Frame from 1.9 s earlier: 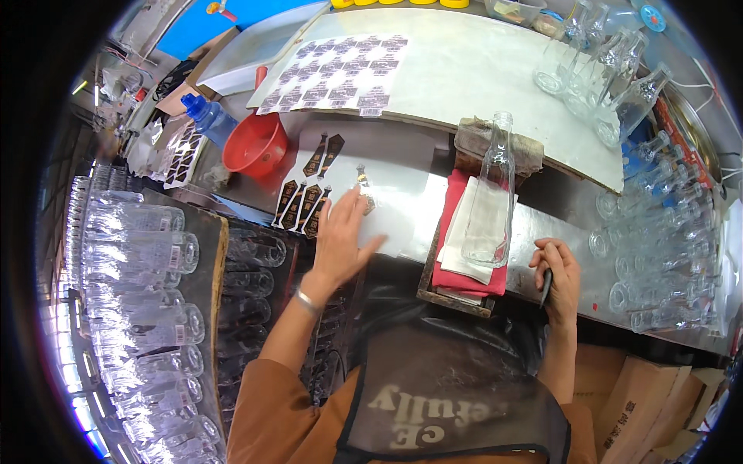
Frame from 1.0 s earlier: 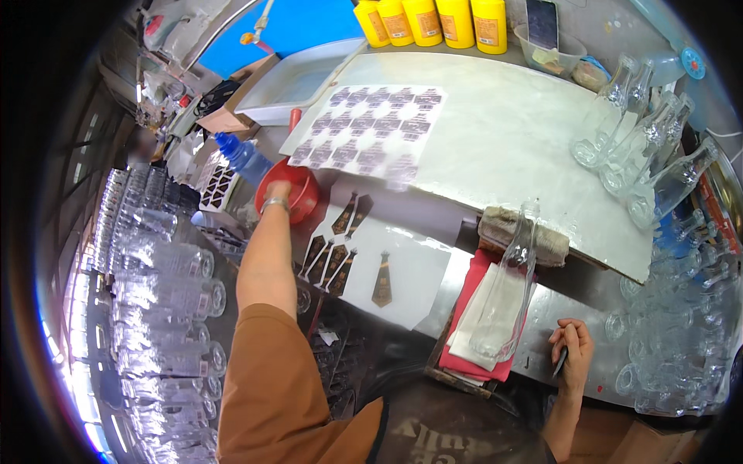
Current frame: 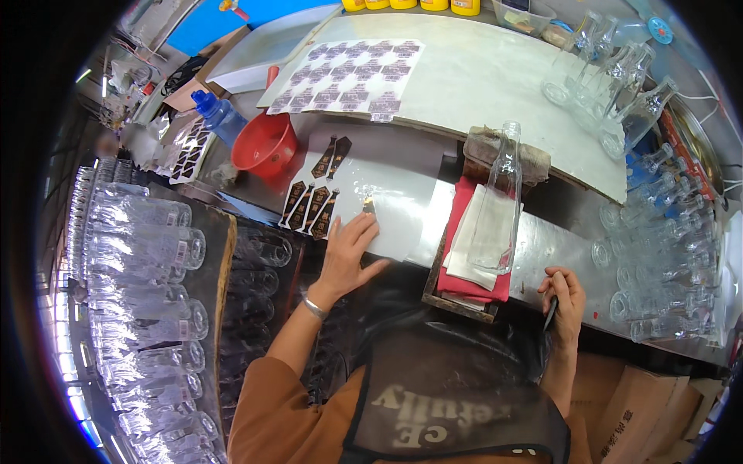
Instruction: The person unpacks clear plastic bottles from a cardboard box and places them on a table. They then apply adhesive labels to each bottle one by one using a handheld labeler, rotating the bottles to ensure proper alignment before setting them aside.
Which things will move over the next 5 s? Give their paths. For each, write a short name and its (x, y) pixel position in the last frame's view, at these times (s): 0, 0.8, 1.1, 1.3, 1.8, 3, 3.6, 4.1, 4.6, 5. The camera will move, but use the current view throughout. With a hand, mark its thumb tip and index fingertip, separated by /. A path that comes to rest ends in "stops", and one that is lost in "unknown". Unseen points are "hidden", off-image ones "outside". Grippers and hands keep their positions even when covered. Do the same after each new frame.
black flat scraper: (550, 313) (535, 309) (540, 306) (541, 310) hidden (518, 246) (523, 271) (514, 293) (519, 286) (522, 281)
black and gold tie-shaped label: (368, 215) (360, 227) (325, 175) (388, 153) (407, 150) (493, 226) (494, 225) (494, 221) (492, 220) (503, 224)
left hand: (376, 250)/(375, 225) (348, 248)/(347, 246) (312, 174)/(318, 174) (393, 170)/(390, 165) (396, 141)/(400, 154) (491, 230)/(481, 175) (478, 228)/(466, 179) (482, 234)/(473, 189) (481, 233)/(473, 191) (494, 215)/(495, 168)
right hand: (557, 272)/(545, 270) (540, 265)/(531, 264) (545, 264)/(536, 262) (546, 265)/(536, 263) (502, 275)/(514, 247) (502, 187)/(508, 188) (508, 215)/(505, 207) (500, 239)/(502, 221) (498, 241)/(504, 223) (523, 233)/(511, 228)

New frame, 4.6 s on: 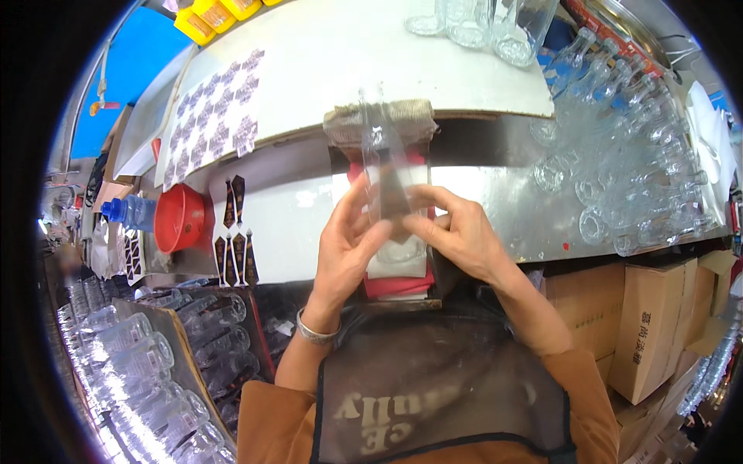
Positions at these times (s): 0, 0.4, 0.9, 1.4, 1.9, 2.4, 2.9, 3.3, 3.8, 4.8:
black flat scraper: (458, 256) (461, 247) (443, 158) (402, 114) (397, 216) (418, 139) (447, 142) (437, 216) (455, 228) (388, 273)
left hand: (385, 222)/(364, 176) (390, 198)/(370, 146) (390, 198)/(374, 147) (392, 201)/(347, 139) (350, 181)/(335, 148) (361, 145)/(399, 162) (370, 133)/(397, 148) (364, 136)/(398, 148) (367, 129)/(397, 152) (411, 264)/(358, 198)
right hand: (409, 223)/(415, 193) (439, 196)/(428, 193) (453, 152)/(448, 124) (411, 109)/(396, 87) (417, 220)/(397, 212) (438, 132)/(438, 110) (448, 110)/(433, 110) (423, 171)/(385, 135) (444, 169)/(426, 128) (406, 246)/(383, 237)

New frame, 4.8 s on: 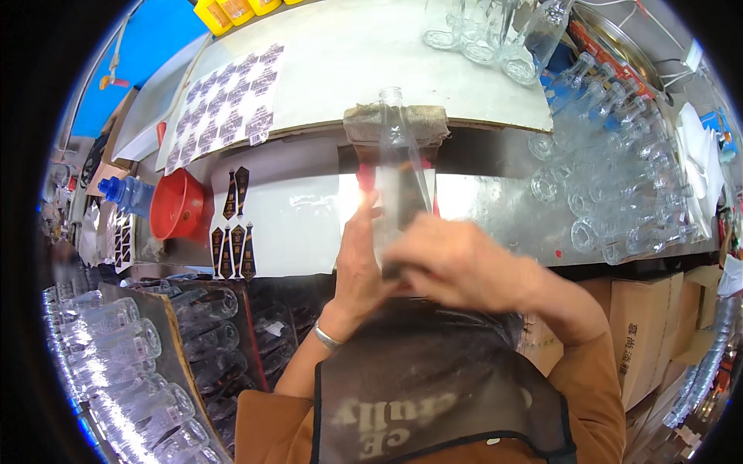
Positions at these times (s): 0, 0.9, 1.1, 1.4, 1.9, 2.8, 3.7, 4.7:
black flat scraper: (397, 264) (417, 254) (412, 139) (380, 140) (408, 270) hidden hidden (455, 259)
black and gold tie-shaped label: (409, 206) (401, 208) (402, 207) (407, 208) (404, 209) (403, 190) hidden hidden
purple printed label with barcode: (258, 126) (258, 126) (258, 126) (258, 126) (258, 126) (258, 126) (404, 198) (405, 200)
left hand: (414, 262)/(370, 193) (403, 261)/(360, 187) (403, 260)/(362, 188) (406, 260)/(362, 189) (405, 256)/(366, 190) (307, 179)/(280, 142) (417, 257)/(413, 208) (396, 208)/(396, 172)
right hand: (415, 240)/(396, 229) (437, 246)/(422, 235) (423, 150)/(416, 126) (407, 159)/(399, 139) (432, 264)/(423, 254) (436, 260)/(443, 217) (420, 254)/(433, 193) (423, 206)/(423, 180)

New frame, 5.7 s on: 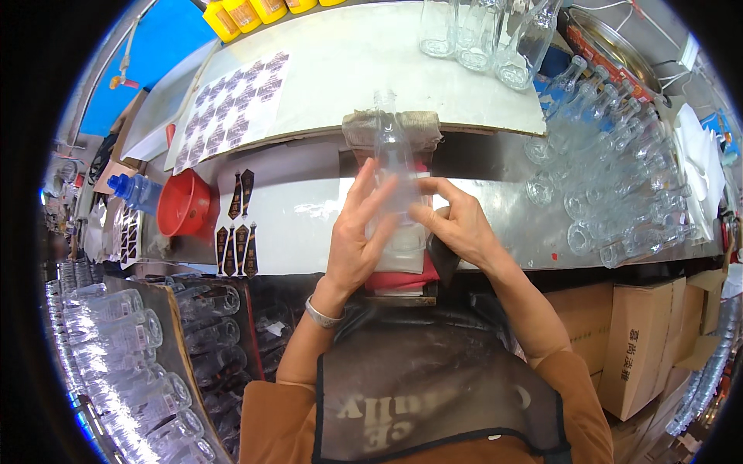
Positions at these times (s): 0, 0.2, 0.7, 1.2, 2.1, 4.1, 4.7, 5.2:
clear glass bottle: (395, 174) (394, 174) (398, 177) (401, 185) (392, 183) (311, 21) (313, 29) (313, 29)
clear glass bottle: (439, 24) (439, 24) (439, 24) (439, 24) (439, 24) (443, 10) (396, 176) (406, 181)
black flat scraper: (443, 258) (443, 258) (415, 151) (364, 138) (408, 196) (450, 14) (449, 185) (452, 286)
purple printed label with barcode: (398, 200) (397, 198) (401, 200) (405, 201) (395, 205) (314, 26) stops
left hand: (394, 215)/(395, 178) (394, 216)/(393, 177) (397, 216)/(371, 164) (412, 259)/(347, 187) (395, 259)/(347, 191) outside (401, 206)/(376, 165) (369, 208)/(359, 180)
right hand: (414, 208)/(414, 187) (414, 206)/(414, 185) (427, 156)/(420, 130) (389, 157)/(385, 146) (435, 210)/(431, 192) outside (416, 126)/(426, 105) (430, 244)/(439, 208)

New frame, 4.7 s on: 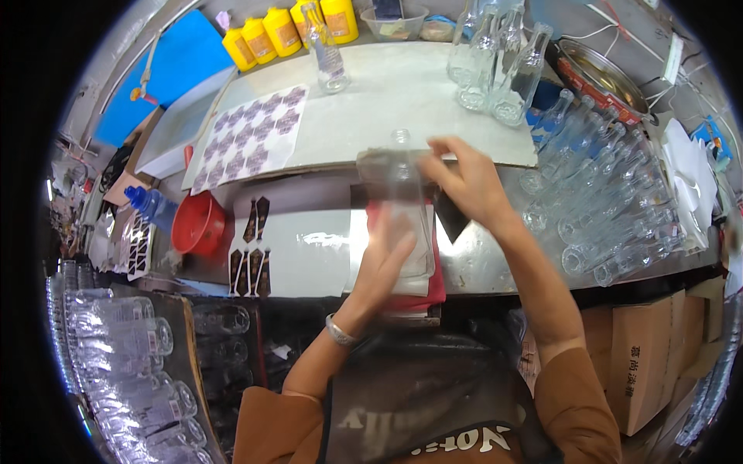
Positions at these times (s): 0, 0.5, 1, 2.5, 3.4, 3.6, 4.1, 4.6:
black flat scraper: (452, 216) (456, 309) (488, 300) hidden (454, 295) (455, 296) (453, 297) (467, 244)
black and gold tie-shaped label: (264, 275) (264, 275) (264, 275) (403, 238) (405, 234) (403, 234) (403, 232) (405, 239)
left hand: (409, 235)/(387, 198) (380, 237)/(371, 212) (282, 303)/(267, 280) (402, 229)/(403, 183) (409, 259)/(382, 211) (398, 246)/(383, 212) (403, 249)/(384, 212) (402, 225)/(391, 183)
right hand: (423, 164)/(432, 145) (435, 270)/(443, 238) (473, 257)/(473, 240) (414, 241)/(423, 207) (426, 245)/(424, 221) (423, 243)/(422, 221) (421, 250)/(422, 224) (471, 206)/(451, 221)

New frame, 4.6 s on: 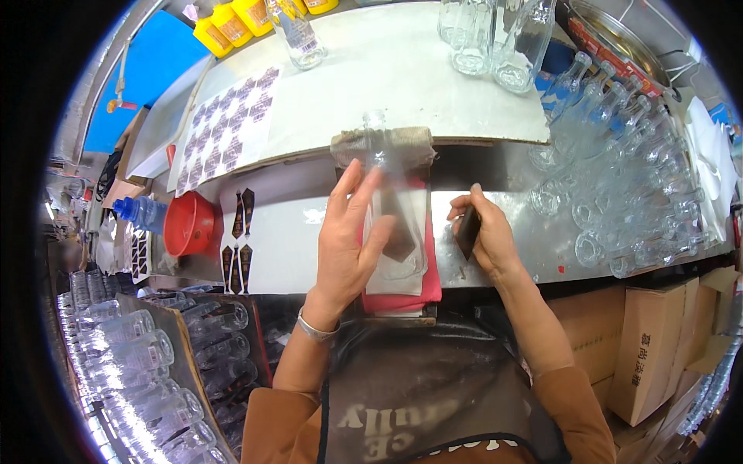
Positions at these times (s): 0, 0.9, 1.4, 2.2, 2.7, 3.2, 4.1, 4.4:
black flat scraper: (468, 231) (403, 128) (398, 179) (389, 272) (428, 124) (455, 223) (442, 181) (376, 191)
left hand: (388, 219)/(372, 171) (397, 216)/(354, 156) (398, 290)/(354, 212) (397, 277)/(353, 210) (394, 263)/(354, 194) (379, 154)/(391, 178) (336, 185)/(357, 177) (385, 266)/(346, 206)
right hand: (472, 188)/(450, 204) (406, 130)/(393, 110) (411, 293)/(392, 281) (412, 270)/(404, 263) (443, 118)/(432, 100) (436, 168)/(425, 178) (433, 165)/(426, 149) (387, 189)/(375, 182)

